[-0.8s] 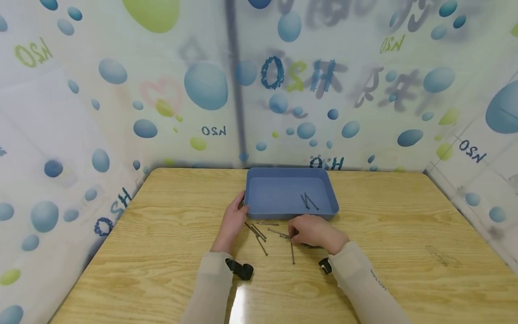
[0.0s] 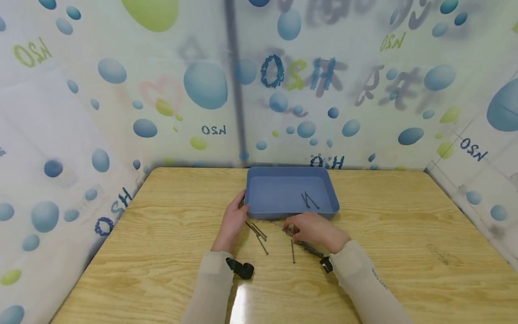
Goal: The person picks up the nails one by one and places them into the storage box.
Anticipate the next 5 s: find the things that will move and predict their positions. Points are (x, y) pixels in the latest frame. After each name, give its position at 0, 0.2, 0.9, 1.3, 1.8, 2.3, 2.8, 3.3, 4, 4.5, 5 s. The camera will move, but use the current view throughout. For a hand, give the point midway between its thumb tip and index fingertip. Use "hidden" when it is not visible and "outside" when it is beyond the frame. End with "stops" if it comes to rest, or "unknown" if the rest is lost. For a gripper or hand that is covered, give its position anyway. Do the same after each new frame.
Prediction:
dark metal nail: hidden hidden (296, 226) (294, 225) (301, 234) (300, 233) (296, 229) (293, 203) (294, 191) (294, 197) (298, 201)
right hand: (283, 235) (283, 232) (287, 228) (288, 226) (290, 225) (290, 223) (289, 221) (290, 204) (297, 198) (297, 203) (297, 208)

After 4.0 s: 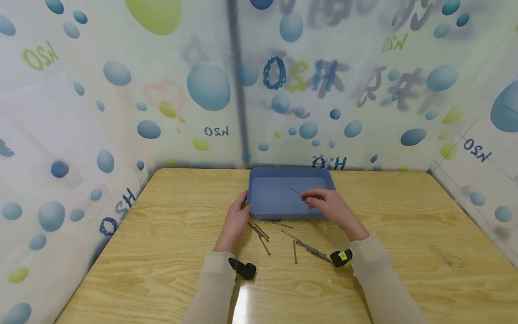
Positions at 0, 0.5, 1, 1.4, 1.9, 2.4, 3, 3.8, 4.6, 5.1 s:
dark metal nail: (296, 192) (297, 197) (300, 202) (301, 204) stops
right hand: (299, 198) (299, 204) (299, 208) (299, 210) (299, 213) (298, 211) (299, 208) (288, 212) (281, 231) (281, 234)

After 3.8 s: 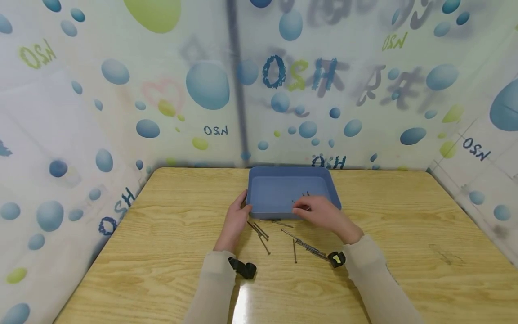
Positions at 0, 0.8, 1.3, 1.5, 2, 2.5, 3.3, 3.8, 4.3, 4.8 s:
dark metal nail: (288, 233) (288, 233) (288, 233) (288, 233) (288, 233) (288, 234) (289, 232) (294, 235) (300, 233) (298, 212)
right hand: (288, 211) (280, 231) (281, 234) (280, 234) (282, 234) (283, 235) (282, 234) (284, 233) (290, 224) (291, 215)

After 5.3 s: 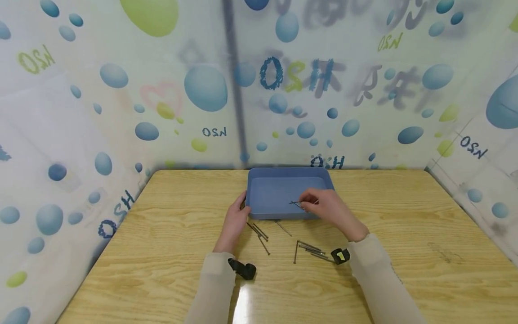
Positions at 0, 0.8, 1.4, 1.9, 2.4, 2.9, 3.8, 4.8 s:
right hand: (296, 205) (298, 203) (296, 209) (295, 211) (296, 212) (297, 213) (294, 212) (284, 207)

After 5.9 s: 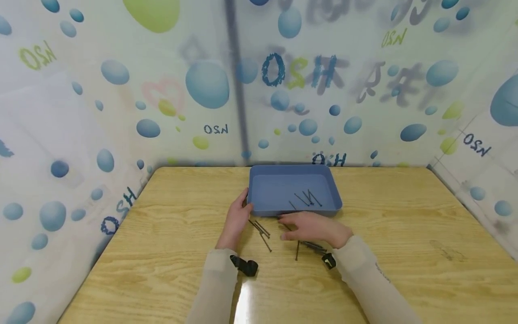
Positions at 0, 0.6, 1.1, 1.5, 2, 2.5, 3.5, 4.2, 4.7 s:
dark metal nail: (287, 227) (284, 227) (277, 232) (280, 234) (282, 236) (284, 232) (283, 211) (291, 192) (289, 193)
right hand: (275, 229) (276, 231) (279, 234) (280, 235) (284, 237) (281, 232) (279, 211) (288, 194) (286, 197)

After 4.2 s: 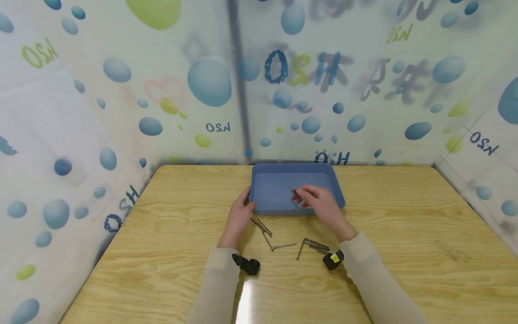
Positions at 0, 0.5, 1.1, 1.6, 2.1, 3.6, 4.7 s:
dark metal nail: (293, 191) (291, 192) (292, 193) (292, 197) (286, 200) (284, 203) (278, 206)
right hand: (290, 193) (288, 196) (288, 196) (284, 202) (281, 208) (281, 207) (266, 226)

